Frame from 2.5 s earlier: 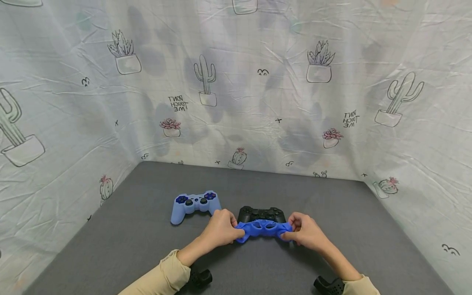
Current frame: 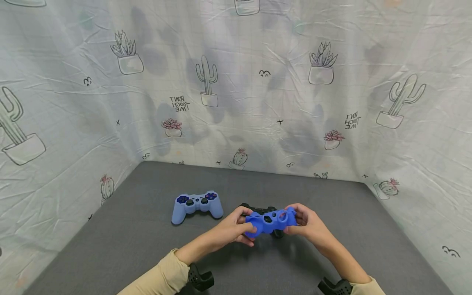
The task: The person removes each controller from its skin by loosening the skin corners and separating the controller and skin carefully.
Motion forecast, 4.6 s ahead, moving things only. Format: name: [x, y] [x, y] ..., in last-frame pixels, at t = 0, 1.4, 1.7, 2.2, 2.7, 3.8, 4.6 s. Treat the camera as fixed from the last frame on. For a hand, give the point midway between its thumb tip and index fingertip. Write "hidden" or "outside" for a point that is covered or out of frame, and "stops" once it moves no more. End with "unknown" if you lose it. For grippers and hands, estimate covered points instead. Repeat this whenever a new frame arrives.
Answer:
bright blue silicone controller skin: [271, 221] [272, 221] [275, 218] [278, 223] [279, 225] [277, 227] [276, 222]
left hand: [253, 224] [252, 219] [255, 222] [258, 233] [260, 237] [259, 236] [255, 226]
right hand: [282, 222] [284, 217] [287, 215] [291, 214] stops

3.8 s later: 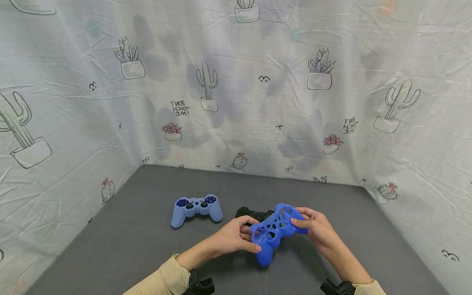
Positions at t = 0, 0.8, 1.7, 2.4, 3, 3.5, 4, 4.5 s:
bright blue silicone controller skin: [277, 229] [276, 225] [275, 221] [272, 217] [297, 205] [309, 206] [315, 207] [316, 210]
left hand: [258, 239] [255, 228] [252, 224] [250, 213] [275, 201] [288, 202] [294, 204] [296, 207]
right hand: [289, 217] [290, 216] [291, 215] [290, 220] [316, 211] [332, 216] [336, 214] [337, 218]

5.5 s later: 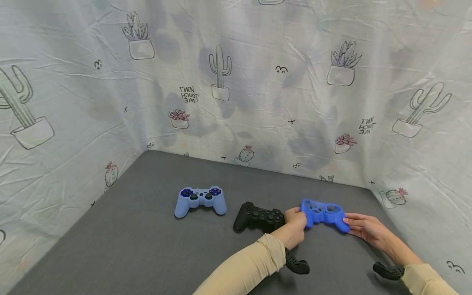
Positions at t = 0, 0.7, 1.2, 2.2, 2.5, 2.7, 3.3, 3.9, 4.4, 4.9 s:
black game controller: [260, 216] [260, 216] [260, 216] [260, 216] [260, 216] [260, 216] [263, 219] [267, 223] stops
left hand: [301, 215] [306, 213] [281, 210] [235, 208] [235, 211] [236, 212] [239, 218] [244, 223] stops
right hand: [342, 219] [349, 222] [345, 225] [300, 232] [300, 231] [298, 230] [291, 230] [293, 235] stops

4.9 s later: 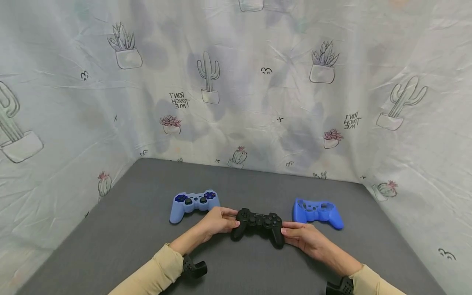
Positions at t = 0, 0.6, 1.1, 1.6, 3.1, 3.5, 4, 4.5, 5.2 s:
black game controller: [258, 222] [259, 222] [264, 209] [264, 205] stops
left hand: [237, 220] [238, 221] [243, 208] [242, 204] [240, 204] [231, 204] [180, 191] [169, 193] [170, 202]
right hand: [281, 229] [282, 229] [288, 214] [286, 209] [282, 208] [267, 209] [249, 202] [226, 190] [212, 202]

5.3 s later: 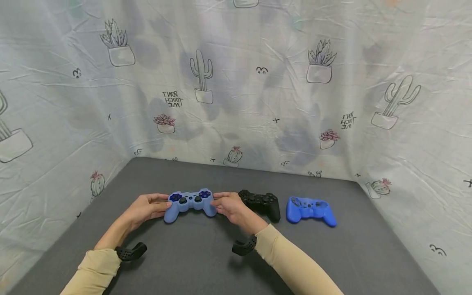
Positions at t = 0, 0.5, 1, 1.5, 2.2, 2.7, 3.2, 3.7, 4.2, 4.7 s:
blue controller with light blue skin: [190, 201] [192, 198] [222, 205] [249, 213] [258, 220] [258, 223] [258, 226] [260, 229] stops
left hand: [166, 201] [167, 200] [199, 204] [227, 208] [238, 214] [239, 215] [247, 216] [258, 229] stops
right hand: [208, 201] [211, 199] [242, 208] [270, 218] [275, 223] [271, 215] [270, 220] [265, 227] stops

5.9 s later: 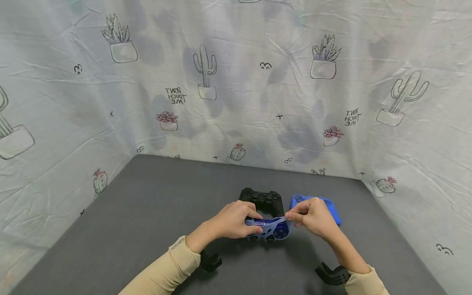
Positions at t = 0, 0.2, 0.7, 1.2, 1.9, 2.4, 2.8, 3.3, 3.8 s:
right hand: [285, 219] [288, 216] [281, 212] [285, 214] [300, 227] [291, 228] [278, 219] [268, 227] [268, 229]

